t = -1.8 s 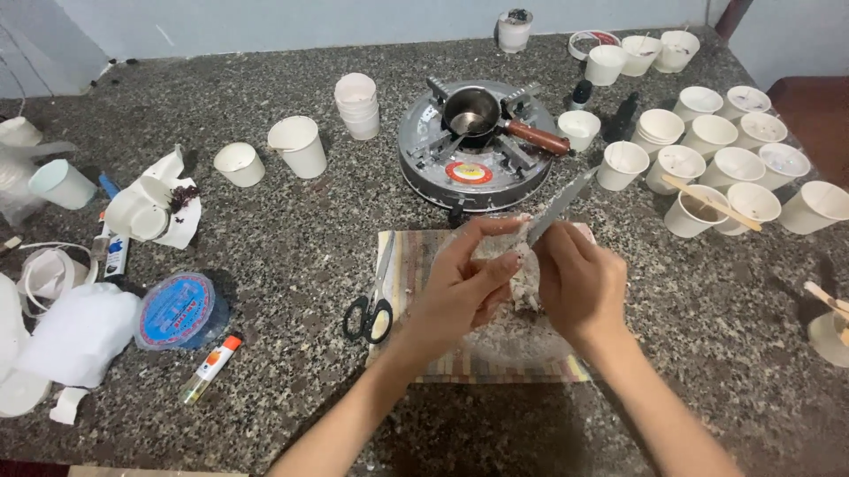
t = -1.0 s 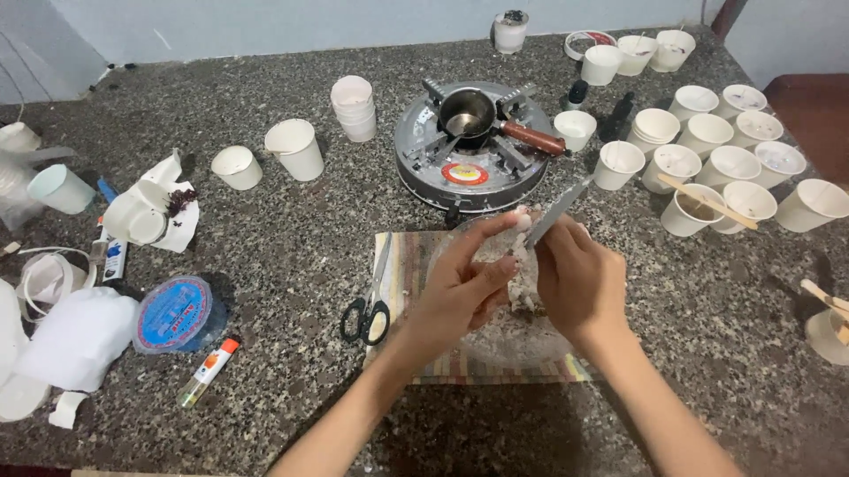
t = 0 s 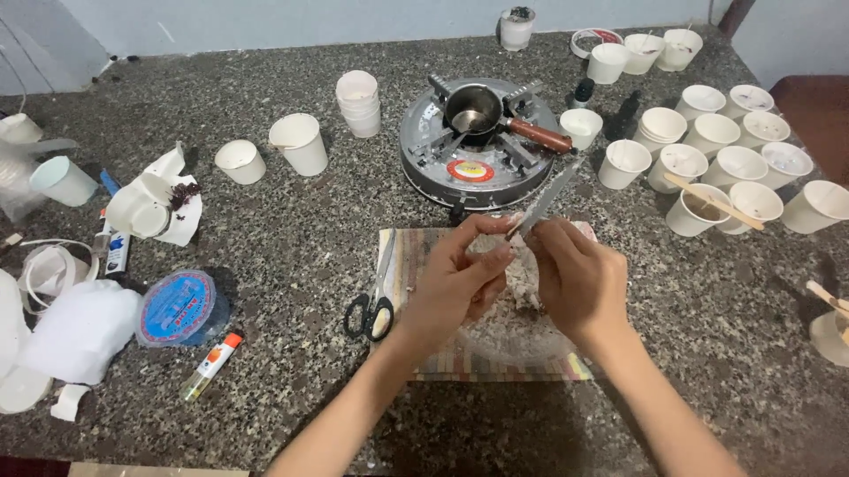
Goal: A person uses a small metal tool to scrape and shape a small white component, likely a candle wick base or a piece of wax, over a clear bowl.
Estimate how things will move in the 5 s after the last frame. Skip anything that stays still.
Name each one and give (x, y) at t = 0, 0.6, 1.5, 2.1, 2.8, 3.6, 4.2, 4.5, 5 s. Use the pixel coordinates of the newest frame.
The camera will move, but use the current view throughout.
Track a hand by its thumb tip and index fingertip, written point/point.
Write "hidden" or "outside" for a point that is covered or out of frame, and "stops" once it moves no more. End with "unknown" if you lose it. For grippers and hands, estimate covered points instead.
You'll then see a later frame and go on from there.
knife with yellow handle: (515, 238) (523, 241) (527, 245) (527, 243) (523, 241) (528, 248) (523, 244) (532, 251) (528, 251)
left hand: (508, 246)/(517, 232) (516, 253)/(530, 223) (519, 255)/(529, 220) (521, 256)/(529, 222) (514, 254)/(523, 225) (522, 260)/(533, 218) (519, 254)/(530, 226) (525, 261)/(538, 221) (524, 260)/(533, 233)
right hand: (534, 226)/(535, 249) (541, 231)/(542, 249) (547, 230)/(547, 255) (552, 229)/(548, 249) (548, 236)/(542, 254) (560, 234)/(552, 252) (554, 231)/(551, 248) (568, 230)/(557, 250) (564, 242)/(558, 267)

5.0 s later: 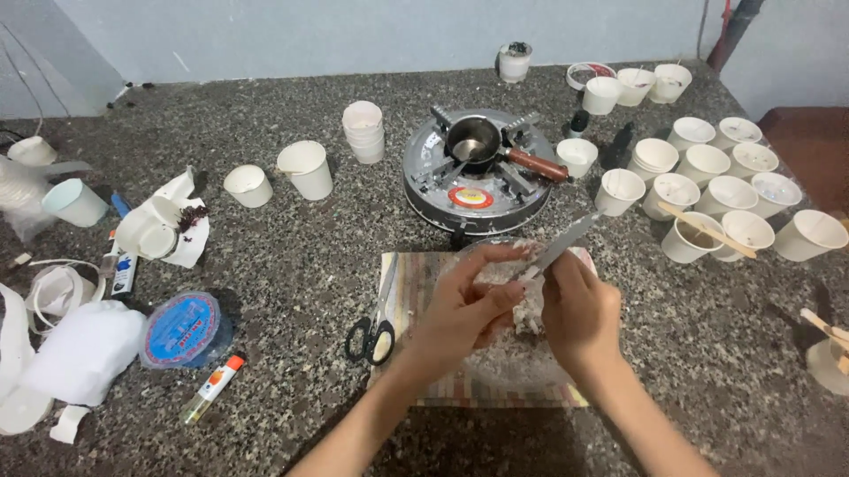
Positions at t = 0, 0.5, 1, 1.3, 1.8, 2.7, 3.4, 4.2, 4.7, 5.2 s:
knife with yellow handle: (525, 276) (522, 272) (533, 280) (527, 277) (519, 271) (525, 273) (505, 285) (501, 297) (515, 304) (517, 303)
left hand: (522, 285)/(530, 258) (517, 283)/(531, 251) (524, 292)/(535, 243) (519, 290)/(531, 255) (514, 279)/(523, 252) (516, 285)/(529, 254) (503, 267)/(519, 248) (502, 293)/(492, 251) (493, 278)/(493, 224) (536, 308)/(539, 271)
right hand: (561, 266)/(555, 290) (556, 266)/(543, 275) (557, 268)/(552, 272) (554, 271)/(549, 280) (546, 261)/(538, 269) (553, 267)/(545, 292) (525, 275)/(526, 277) (556, 244)/(538, 259) (555, 243)/(562, 275) (558, 245)/(563, 277)

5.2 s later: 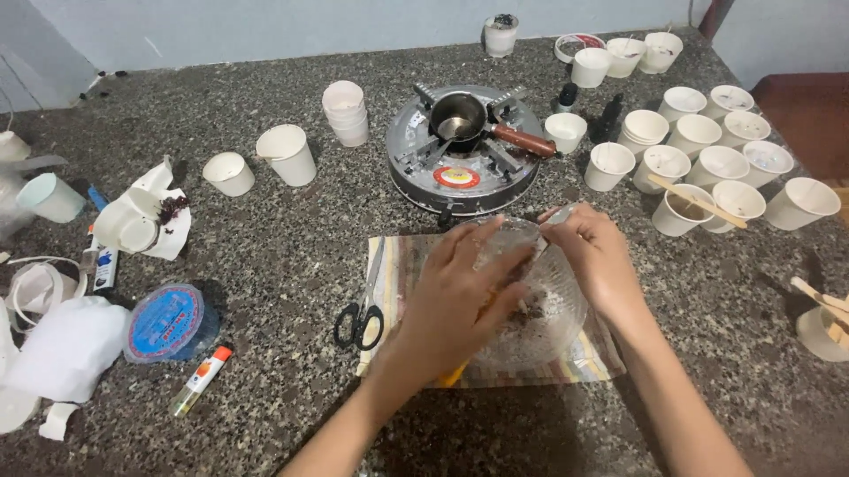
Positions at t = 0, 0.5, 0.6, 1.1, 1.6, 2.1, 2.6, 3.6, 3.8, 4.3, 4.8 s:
knife with yellow handle: (507, 284) (504, 286) (503, 285) (470, 268) (464, 260) (466, 260) (467, 250) (494, 264) stops
white wax chunk with dark specks: hidden hidden hidden hidden hidden (511, 313) (533, 273) (554, 219) (555, 224) (562, 232) (561, 238)
left hand: (526, 288)/(528, 250) (508, 270)/(500, 240) (529, 289)/(505, 232) (487, 273)/(464, 207) (471, 256)/(452, 204) (471, 256)/(453, 205) (474, 255)/(485, 221) (510, 269)/(516, 219) (508, 270)/(518, 221) (507, 266)/(520, 216) (503, 262)/(510, 221)
right hand: (549, 223)/(554, 256) (549, 224)/(546, 250) (547, 225)/(545, 249) (512, 298)/(520, 280) (521, 321)/(527, 293) (514, 332)/(503, 298) (506, 295)/(501, 278) (540, 246)/(548, 205) (539, 249)/(541, 205) (536, 248)/(546, 213) (518, 257)/(539, 240)

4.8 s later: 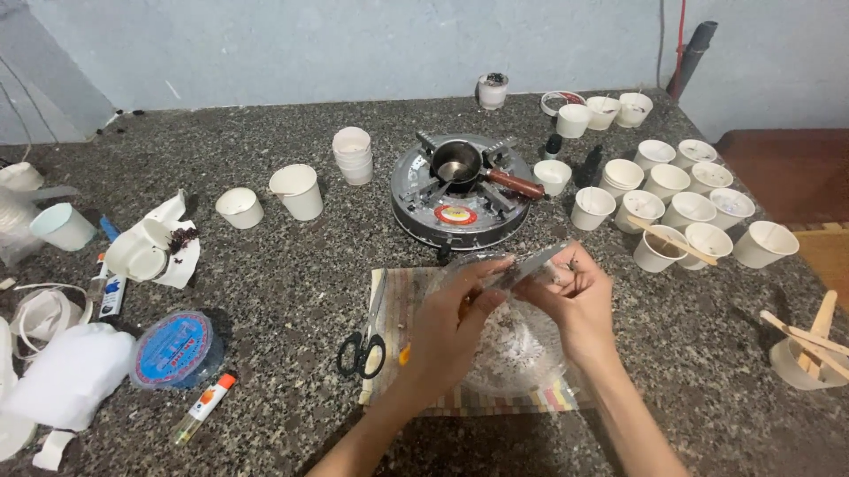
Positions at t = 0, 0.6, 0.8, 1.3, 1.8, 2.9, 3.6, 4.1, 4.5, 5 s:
knife with yellow handle: (490, 290) (479, 289) (478, 289) (479, 290) (472, 298) (473, 290) (467, 280) (466, 276) (473, 274) (490, 292)
white wax chunk with dark specks: (552, 270) (549, 262) (550, 263) (547, 273) (521, 310) (545, 296) hidden hidden hidden (533, 265)
left hand: (502, 291)/(507, 255) (487, 277)/(501, 276) (485, 280)/(498, 274) (496, 286)/(499, 266) (500, 293)/(484, 249) (490, 283)/(480, 263) (487, 276)/(480, 257) (494, 273)/(483, 251) (492, 270)/(491, 259) (503, 293)/(512, 251)
right hand: (514, 287)/(532, 272) (538, 284)/(540, 261) (556, 282)/(540, 263) (540, 276)/(531, 263) (515, 325)/(514, 303) (512, 289)/(517, 275) (518, 329)/(517, 329) (513, 311)/(516, 312) (511, 297)/(513, 308) (531, 263)/(517, 278)

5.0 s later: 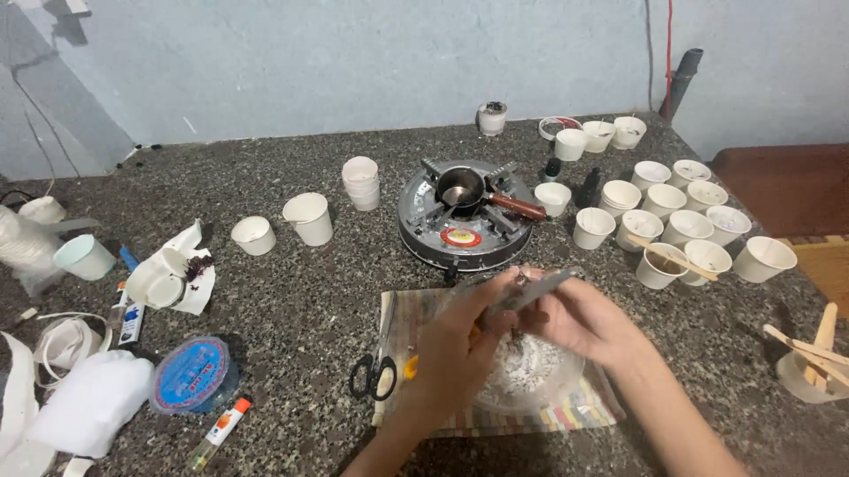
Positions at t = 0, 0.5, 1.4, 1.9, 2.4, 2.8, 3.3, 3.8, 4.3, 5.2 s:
knife with yellow handle: (494, 311) (492, 307) (497, 310) (497, 310) (500, 309) (501, 310) (497, 307) (495, 310) (488, 309) (508, 332)
white wax chunk with dark specks: (533, 285) (529, 290) (533, 307) (534, 309) (530, 311) (530, 310) (531, 314) (525, 319) (524, 326) (543, 291)
left hand: (505, 313)/(512, 272) (496, 301)/(505, 273) (505, 310)/(506, 282) (501, 309)/(505, 299) (503, 307)/(516, 289) (504, 308)/(516, 286) (501, 305)/(508, 296) (496, 303)/(494, 301) (492, 301)/(502, 285) (526, 340)/(523, 280)
right hand: (532, 283)/(519, 297) (515, 292)/(519, 287) (528, 303)/(515, 298) (521, 304)/(515, 313) (526, 291)/(519, 303) (532, 291)/(523, 297) (519, 301)/(517, 310) (531, 315)/(524, 311) (520, 341)/(519, 319) (552, 268)/(534, 294)

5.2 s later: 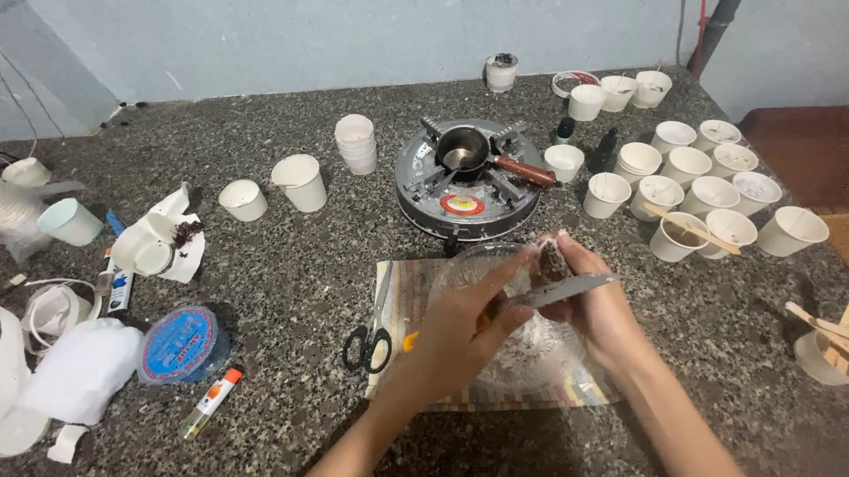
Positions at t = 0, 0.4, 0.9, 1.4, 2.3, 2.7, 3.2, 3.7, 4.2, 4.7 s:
white wax chunk with dark specks: (549, 261) (546, 267) (544, 271) (545, 267) (525, 282) (533, 281) (530, 274) (544, 275) (526, 286) (517, 285)
left hand: (529, 313)/(528, 248) (533, 317)/(528, 249) (535, 312)/(529, 252) (526, 301)/(519, 247) (521, 294)/(515, 276) (520, 294)/(521, 263) (527, 302)/(528, 263) (534, 311)/(532, 259) (520, 294)/(519, 270) (518, 290)/(502, 289)
right hand: (561, 236)/(540, 264) (557, 236)/(543, 264) (554, 241)/(543, 268) (556, 252)/(542, 273) (538, 260)/(513, 295) (549, 249)/(523, 292) (549, 258)/(529, 289) (555, 247)/(526, 267) (548, 268)/(526, 299) (539, 269)/(510, 301)

